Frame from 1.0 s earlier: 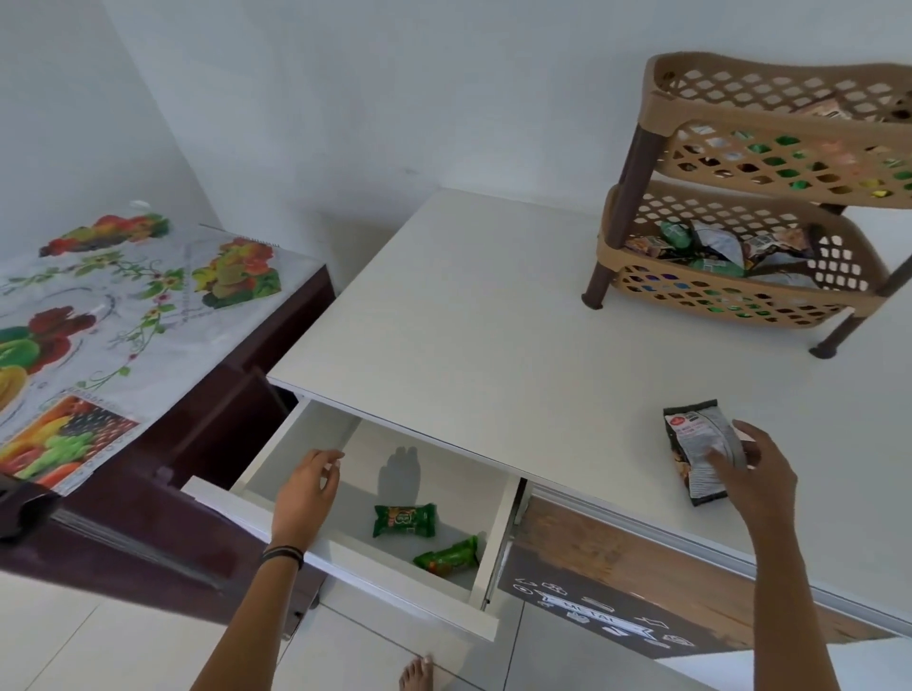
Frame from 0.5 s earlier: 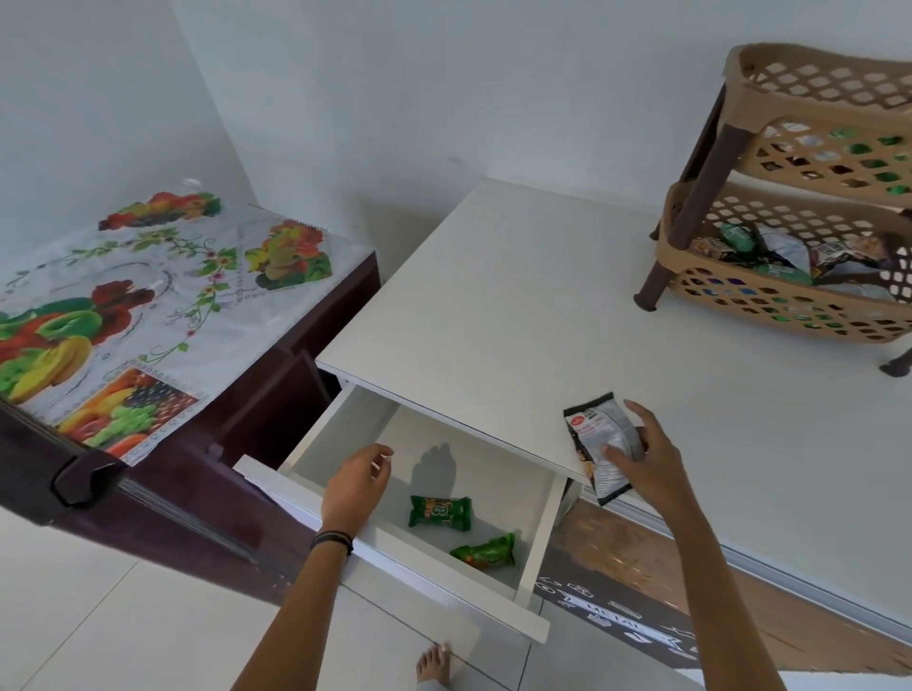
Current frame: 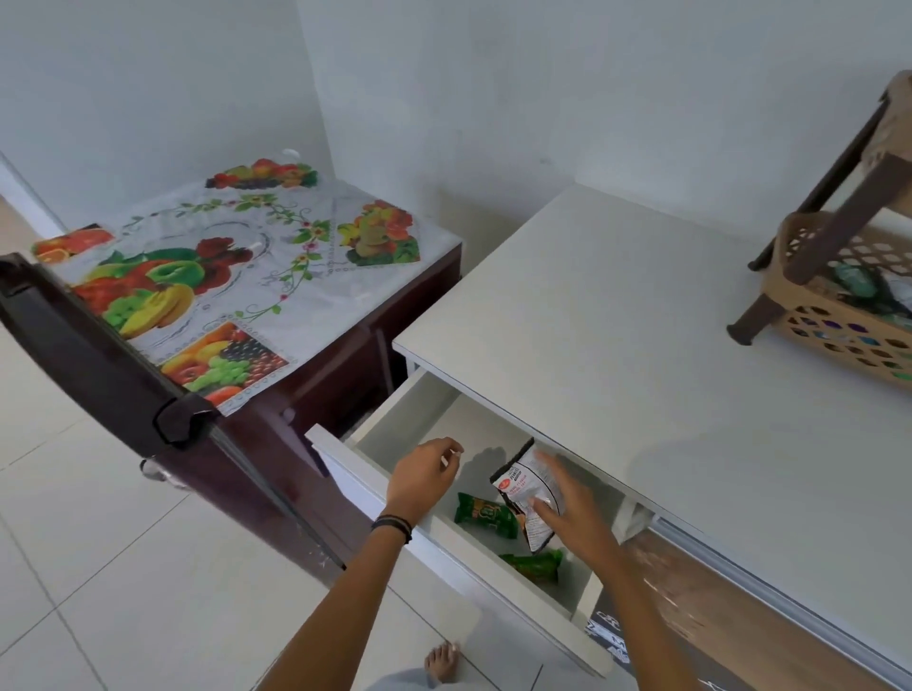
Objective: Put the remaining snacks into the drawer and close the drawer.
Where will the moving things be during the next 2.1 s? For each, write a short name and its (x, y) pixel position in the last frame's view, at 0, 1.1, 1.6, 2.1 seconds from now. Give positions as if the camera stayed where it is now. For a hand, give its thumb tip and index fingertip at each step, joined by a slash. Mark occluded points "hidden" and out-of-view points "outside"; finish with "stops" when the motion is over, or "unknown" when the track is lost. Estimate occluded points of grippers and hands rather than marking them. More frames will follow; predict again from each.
silver and black snack packet: (527, 493) (540, 471) hidden hidden
white drawer: (447, 547) (459, 504) (477, 474) (483, 453)
left hand: (455, 449)/(463, 447) (519, 466)/(527, 420) (544, 476)/(568, 426) (558, 473)/(576, 433)
right hand: (528, 502)/(531, 454) (543, 498)/(534, 480) (538, 512)/(581, 457) (573, 486)/(590, 445)

